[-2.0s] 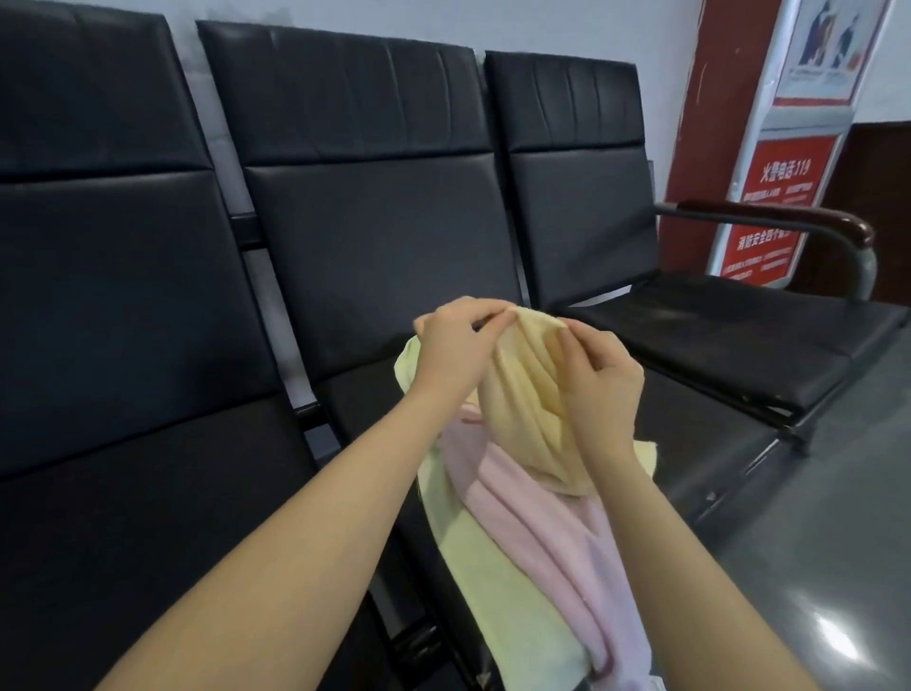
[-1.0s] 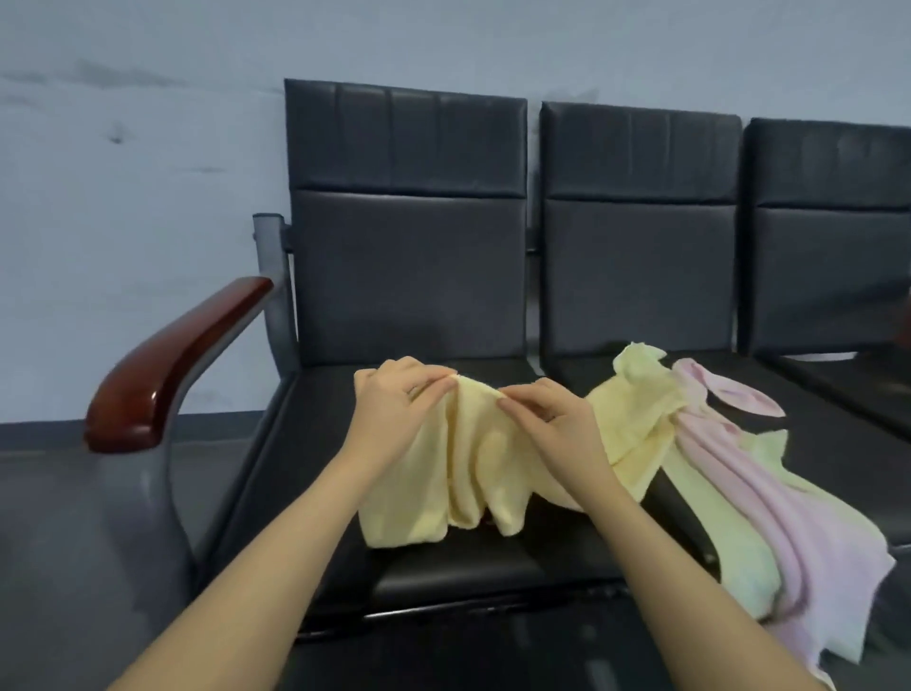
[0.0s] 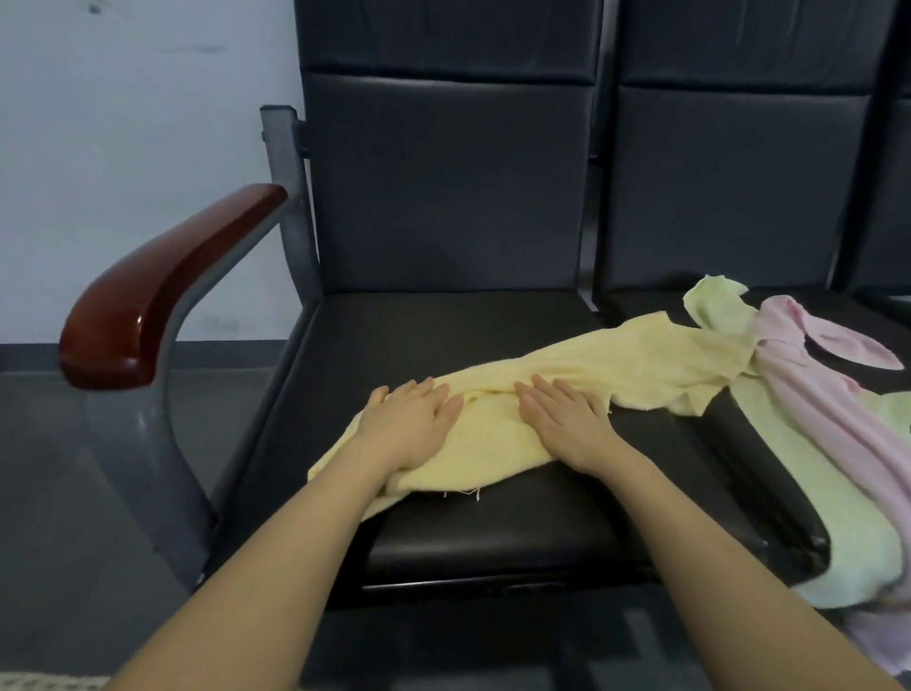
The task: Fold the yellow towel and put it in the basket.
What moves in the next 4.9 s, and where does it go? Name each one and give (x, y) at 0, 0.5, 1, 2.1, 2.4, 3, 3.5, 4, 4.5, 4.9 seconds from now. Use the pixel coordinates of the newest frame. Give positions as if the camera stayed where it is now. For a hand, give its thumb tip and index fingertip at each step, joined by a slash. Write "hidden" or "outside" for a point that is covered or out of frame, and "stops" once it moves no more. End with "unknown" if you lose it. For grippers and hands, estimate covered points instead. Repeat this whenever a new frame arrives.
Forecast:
yellow towel: (495, 420) (516, 412) (528, 406) (553, 441) (569, 443) (561, 470) (572, 468) (562, 475) (555, 464) (545, 478)
left hand: (456, 397)/(448, 380) (447, 380)/(447, 366) (474, 348)/(475, 326) (542, 375)/(559, 371) (577, 409)/(564, 402) (603, 381)/(603, 369) (601, 383)/(604, 355) (588, 403)/(580, 367) (526, 386)/(517, 354) (548, 455)/(565, 416)
right hand: (524, 396)/(514, 382) (589, 409)/(603, 389) (593, 404)/(588, 375) (589, 395)/(578, 370) (583, 426)/(582, 420) (627, 354)/(613, 355) (622, 367)/(621, 362) (621, 376)/(608, 364) (616, 393)/(595, 368) (596, 411)/(578, 407)

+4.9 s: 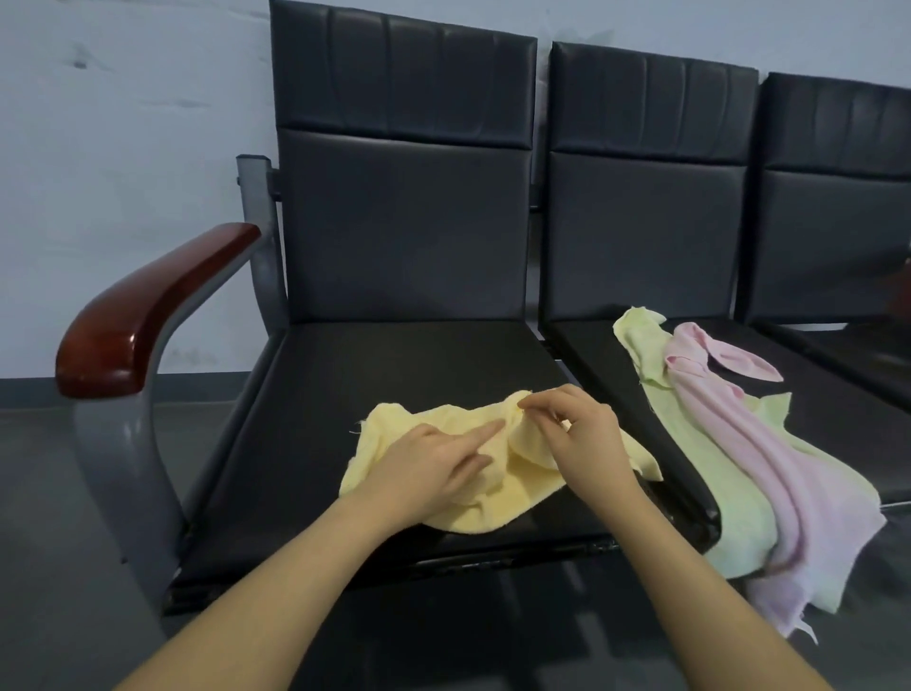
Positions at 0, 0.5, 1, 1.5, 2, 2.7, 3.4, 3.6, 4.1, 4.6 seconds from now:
yellow towel: (491, 467) (500, 455) (497, 465) (470, 410) (436, 322) (415, 319) (422, 385) (421, 383) (431, 439) (433, 464)
left hand: (493, 446)/(507, 415) (505, 451)/(485, 448) (483, 376)/(486, 366) (448, 278)/(449, 255) (344, 71)/(348, 20) (216, 42)/outside (232, 202)/(211, 160) (236, 223)/(214, 178) (231, 285)/(237, 289) (261, 339)/(270, 346)
right hand: (532, 409)/(517, 407) (538, 434)/(523, 419) (548, 387)/(538, 382) (562, 315)/(564, 254) (605, 88)/(584, 44) (668, 32)/outside (624, 221)/(615, 192) (629, 203)/(618, 181) (597, 310)/(595, 278) (565, 353)/(557, 355)

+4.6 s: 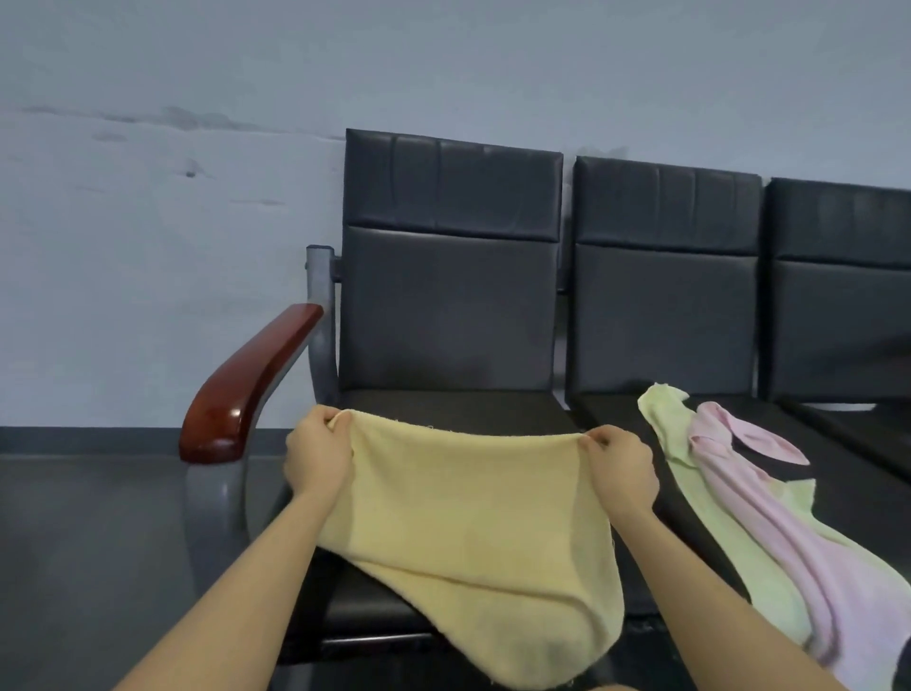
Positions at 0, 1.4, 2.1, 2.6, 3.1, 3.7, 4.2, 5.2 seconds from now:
yellow towel: (477, 534) (475, 488) (464, 511) (458, 522) (459, 504) (469, 520) (464, 527) (479, 476)
left hand: (334, 414)/(340, 419) (352, 446)/(354, 452) (394, 426)/(392, 431) (384, 415)/(380, 413) (397, 395)/(401, 398) (387, 425)/(380, 433) (389, 426)/(384, 428) (375, 362)/(362, 382)
right hand: (595, 435)/(588, 436) (604, 454)/(592, 454) (544, 437)/(539, 444) (534, 429)/(532, 431) (545, 402)/(538, 400) (572, 442)/(562, 442) (554, 443)/(550, 439) (606, 370)/(602, 358)

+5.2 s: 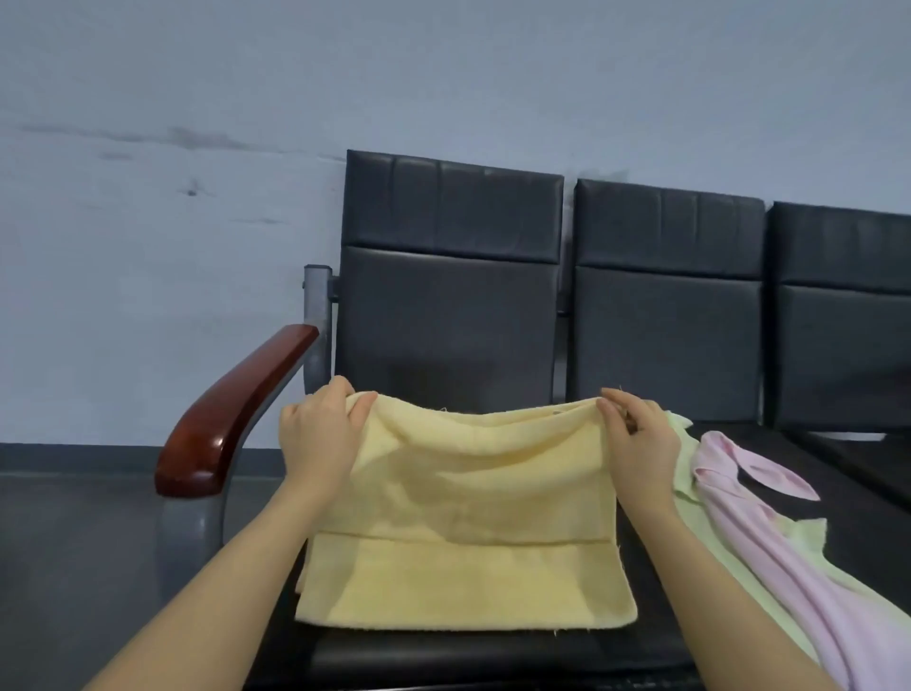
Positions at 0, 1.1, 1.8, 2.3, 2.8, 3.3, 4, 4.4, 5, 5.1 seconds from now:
yellow towel: (470, 513) (492, 524) (486, 558) (489, 518) (485, 494) (485, 349) (478, 518) (475, 524) (471, 506) (471, 508)
left hand: (364, 389)/(350, 410) (364, 407)/(362, 411) (365, 446)/(370, 455) (382, 395)/(373, 401) (380, 357)/(375, 366) (386, 255)/(387, 261) (355, 450)/(357, 456) (366, 465)/(364, 465) (391, 437)/(373, 419) (402, 442)/(387, 423)
right hand: (605, 402)/(601, 389) (668, 378)/(647, 374) (606, 473)/(595, 450) (615, 409)/(605, 398) (616, 372)/(607, 365) (620, 265)/(615, 259) (622, 457)/(618, 446) (602, 482)/(594, 474) (555, 448)/(564, 442) (545, 450)/(556, 440)

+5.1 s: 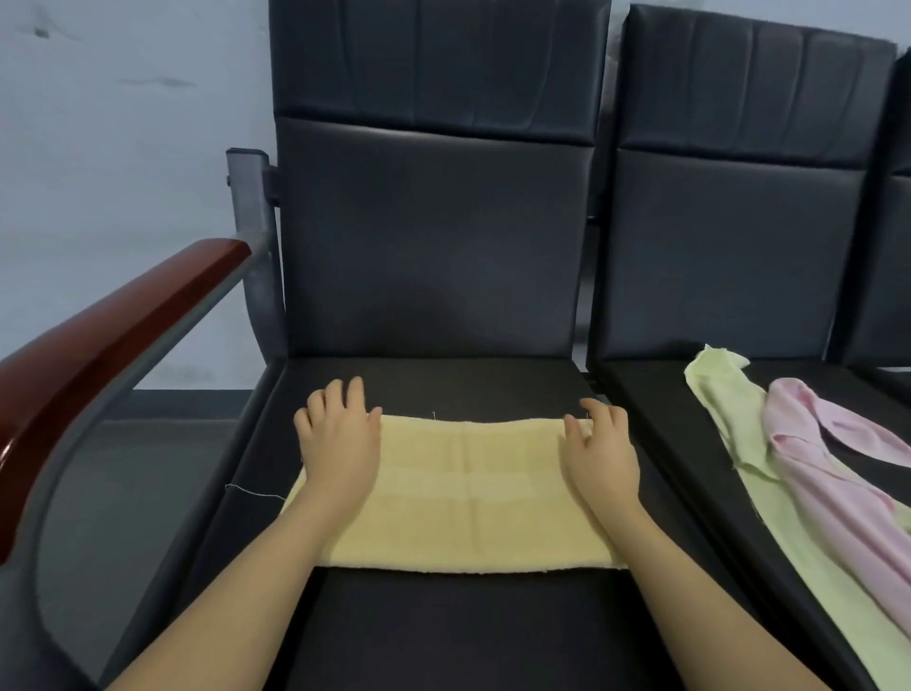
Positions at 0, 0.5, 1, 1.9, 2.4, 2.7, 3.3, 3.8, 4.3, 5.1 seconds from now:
yellow towel: (470, 496) (461, 495) (456, 604) (426, 604) (443, 611) (524, 610) (523, 598) (521, 592) (497, 558) (491, 569)
left hand: (373, 409)/(353, 381) (415, 485)/(406, 455) (395, 602)/(376, 590) (281, 540)/(290, 484) (415, 509)/(426, 458) (535, 484)/(541, 444) (493, 504)/(487, 486) (501, 535)/(494, 524) (455, 508)/(466, 481) (492, 636)/(477, 546)
right hand: (573, 417)/(586, 400) (492, 495)/(496, 454) (487, 582)/(503, 567) (428, 584)/(417, 530) (504, 554)/(492, 520) (585, 567)/(568, 527) (565, 500)/(584, 479) (596, 509)/(607, 460) (523, 502)/(533, 467) (498, 524)/(494, 511)

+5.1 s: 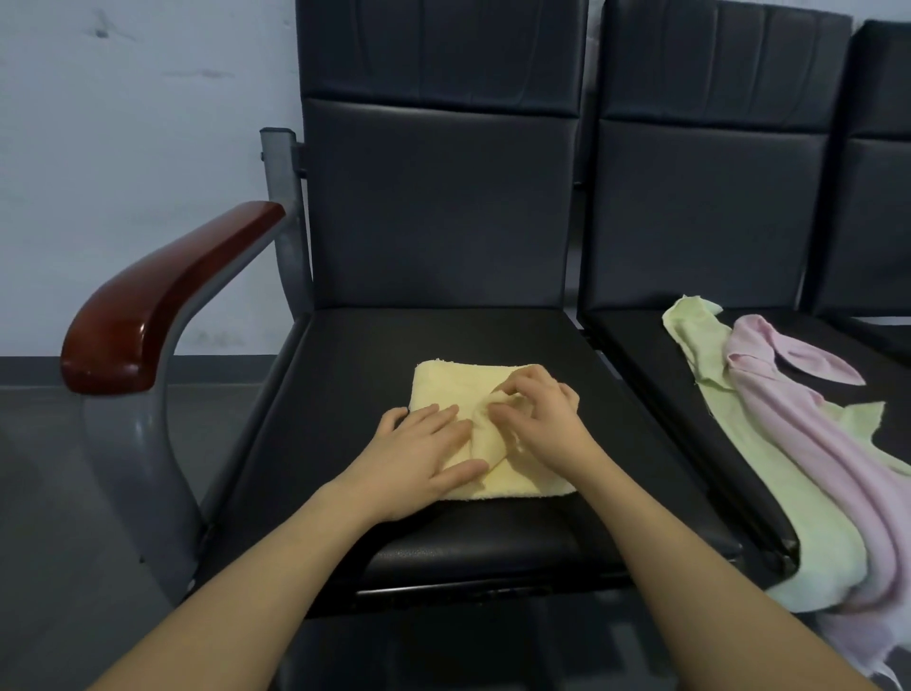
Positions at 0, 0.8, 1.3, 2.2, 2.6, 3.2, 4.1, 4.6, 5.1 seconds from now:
yellow towel: (487, 430) (488, 435) (486, 433) (489, 427) (492, 429) (494, 402) (474, 462) (478, 456) (483, 466)
left hand: (486, 462)/(476, 420) (475, 511)/(470, 498) (474, 505)/(460, 493) (437, 445)/(440, 437) (426, 385)/(420, 389) (448, 358)/(441, 350) (422, 433)/(424, 430) (425, 419)/(411, 402) (422, 435)/(406, 390)
right hand: (492, 399)/(489, 393) (542, 486)/(550, 482) (506, 496)/(503, 495) (562, 477)/(558, 463) (553, 418)/(555, 399) (549, 390)/(537, 368) (528, 424)/(516, 426) (530, 417)/(522, 415) (527, 438)/(520, 410)

